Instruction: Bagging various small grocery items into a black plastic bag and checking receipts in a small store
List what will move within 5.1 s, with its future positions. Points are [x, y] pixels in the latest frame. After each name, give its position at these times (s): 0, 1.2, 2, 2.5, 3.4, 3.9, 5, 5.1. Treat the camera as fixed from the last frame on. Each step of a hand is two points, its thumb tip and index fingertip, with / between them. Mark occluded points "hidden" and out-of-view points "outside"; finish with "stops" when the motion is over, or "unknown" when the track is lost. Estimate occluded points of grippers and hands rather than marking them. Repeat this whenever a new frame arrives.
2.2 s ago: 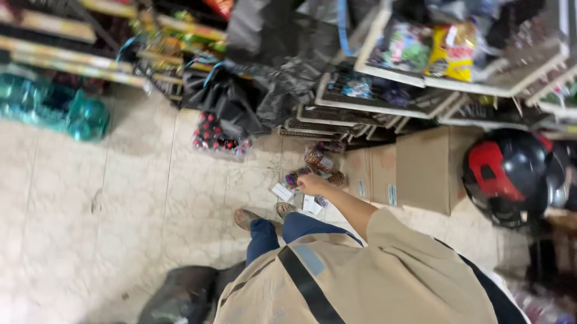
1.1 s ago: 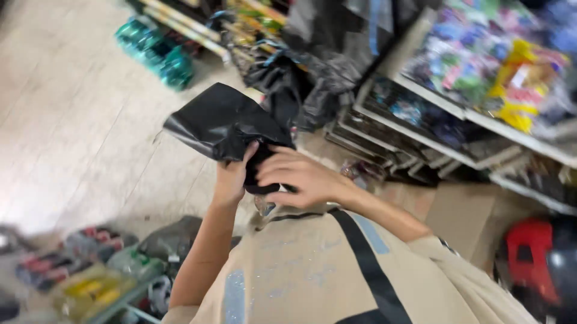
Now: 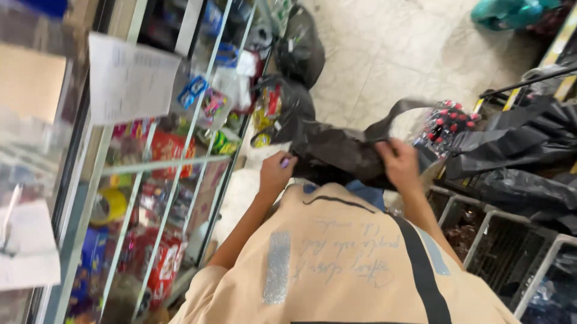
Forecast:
black plastic bag: [341, 153] [311, 188] [320, 199] [309, 196] [312, 189] [316, 189] [312, 166] [316, 166]
small purple marker: [285, 163] [290, 196] [295, 191] [296, 190] [299, 183] [304, 182] [299, 189] [296, 186]
left hand: [297, 159]/[292, 158] [303, 212]/[297, 205] [307, 210]/[311, 194] [309, 210]/[308, 203] [310, 198]/[314, 187] [312, 189]/[311, 186] [310, 189]/[305, 192] [309, 187]/[303, 190]
right hand: [379, 142]/[378, 143] [322, 205]/[319, 195] [324, 212]/[326, 190] [319, 211]/[320, 189] [317, 208]/[313, 183] [320, 204]/[320, 180] [316, 198]/[324, 176] [323, 187]/[335, 167]

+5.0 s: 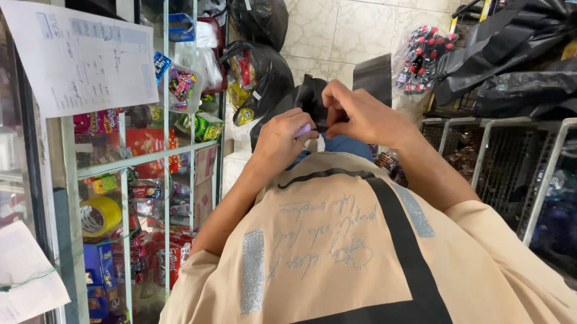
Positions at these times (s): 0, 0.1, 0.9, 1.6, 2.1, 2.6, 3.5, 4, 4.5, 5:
black plastic bag: [311, 101] [316, 98] [273, 99] [276, 85] [318, 96] [301, 87] [310, 103] [331, 7] outside outside
small purple marker: [303, 131] [299, 127] [240, 123] [198, 105] [286, 106] [282, 104] [297, 101] [345, 34] outside outside
left hand: [315, 128]/[310, 132] [314, 124]/[308, 128] [263, 124]/[260, 124] [210, 86]/[204, 79] [313, 96]/[310, 102] [307, 101]/[305, 109] [311, 99]/[308, 101] [355, 36]/[355, 28] outside outside
right hand: [324, 136]/[326, 108] [329, 121]/[337, 94] [270, 90]/[255, 61] [311, 102]/[327, 77] [317, 110]/[335, 80] [304, 120]/[323, 92] [316, 109]/[331, 89] [354, 45]/[361, 25] outside outside

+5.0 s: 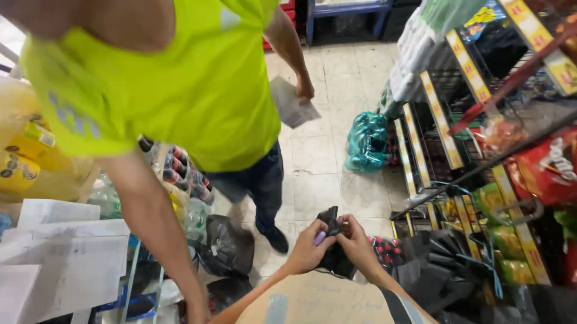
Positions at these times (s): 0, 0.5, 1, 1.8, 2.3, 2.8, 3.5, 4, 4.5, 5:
black plastic bag: [332, 238] [330, 188] [328, 177] [257, 278] [235, 295] [220, 287] [235, 292] [248, 306] outside [255, 318]
small purple marker: [320, 238] [305, 179] [317, 175] [281, 274] outside [263, 316] [259, 313] hidden hidden hidden
left hand: [333, 237]/[326, 235] [313, 170]/[315, 173] [333, 165]/[322, 171] [279, 258]/[274, 262] [245, 323]/[259, 314] [244, 315]/[256, 300] [249, 303]/[239, 309] outside outside outside
right hand: [338, 236]/[337, 227] [333, 188]/[330, 180] [320, 166]/[312, 164] [279, 264]/[242, 259] [197, 241]/[189, 238] [188, 285]/[182, 293] [216, 298]/[219, 301] [219, 284]/outside [265, 277]/[249, 277] [241, 269]/[234, 257]

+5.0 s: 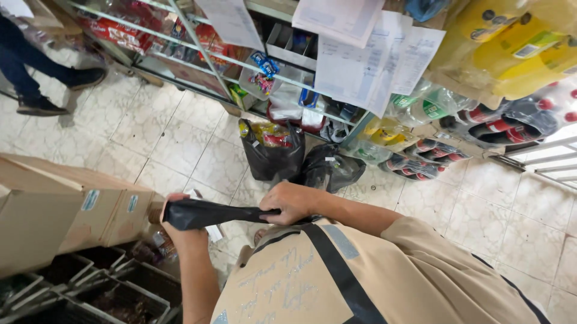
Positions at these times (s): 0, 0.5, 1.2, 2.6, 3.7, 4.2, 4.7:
black plastic bag: [216, 213] [232, 207] [236, 219] [260, 230] [249, 193] [233, 194] [254, 180]
small purple marker: hidden [178, 204] [197, 196] [245, 215] [178, 238] [212, 220] [238, 206]
left hand: [174, 195]/[184, 198] [182, 196]/[179, 170] [175, 207]/[192, 152] [273, 261]/[267, 173] [183, 252]/[194, 194] [123, 234]/[150, 214] [266, 215]/[252, 182]
right hand: [262, 217]/[276, 214] [258, 207]/[245, 191] [257, 216]/[243, 205] [267, 209]/[253, 206] [277, 177]/[275, 171] [294, 175]/[280, 172] [236, 179]/[252, 193]

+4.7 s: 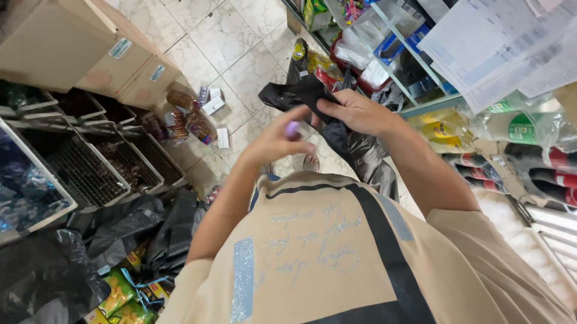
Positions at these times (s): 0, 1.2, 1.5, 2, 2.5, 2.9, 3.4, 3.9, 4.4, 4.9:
black plastic bag: [329, 112] [333, 105] [336, 106] [340, 120] [337, 107] [330, 103] [341, 103] [349, 126] [349, 131] [309, 152]
small purple marker: [292, 131] [302, 128] [296, 122] [283, 105] [294, 118] [287, 104] [276, 115] [303, 120] [248, 112] hidden
left hand: [316, 153]/[318, 113] [322, 122]/[317, 114] [309, 114]/[316, 108] [304, 108]/[309, 63] [314, 121]/[308, 120] [314, 101]/[302, 83] [288, 114]/[290, 113] [314, 131]/[338, 100] [256, 115]/[262, 109] [345, 131]/[367, 124]
right hand: [312, 102]/[319, 125] [319, 117]/[318, 118] [331, 111]/[328, 104] [333, 134]/[324, 130] [368, 122]/[384, 127] [347, 118]/[347, 108] [371, 82]/[369, 67] [343, 141]/[333, 125] [422, 142]/[419, 137] [298, 181]/[293, 184]

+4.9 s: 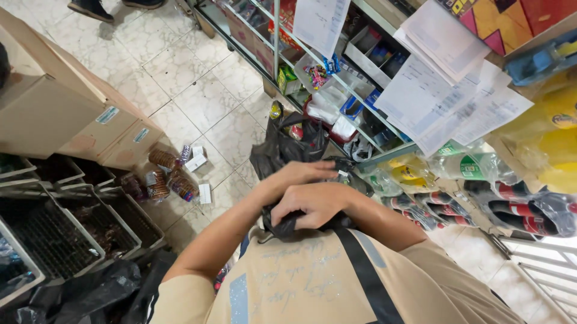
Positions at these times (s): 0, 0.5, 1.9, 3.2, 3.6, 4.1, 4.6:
black plastic bag: [288, 202] [274, 178] [214, 181] [182, 200] [201, 203] [220, 188] [193, 184]
small purple marker: hidden hidden [100, 202] [140, 240] [186, 238] [196, 206] [192, 197]
left hand: [319, 181]/[338, 174] [219, 155]/[215, 154] [113, 201]/[113, 192] [151, 229]/[150, 230] [186, 228]/[188, 228] [194, 195]/[199, 201] [188, 190]/[194, 193]
right hand: [279, 230]/[275, 233] [305, 188]/[322, 193] [271, 153]/[270, 137] [201, 180]/[199, 172] [207, 175]/[202, 173] [223, 169]/[223, 170] [204, 165]/[197, 158]

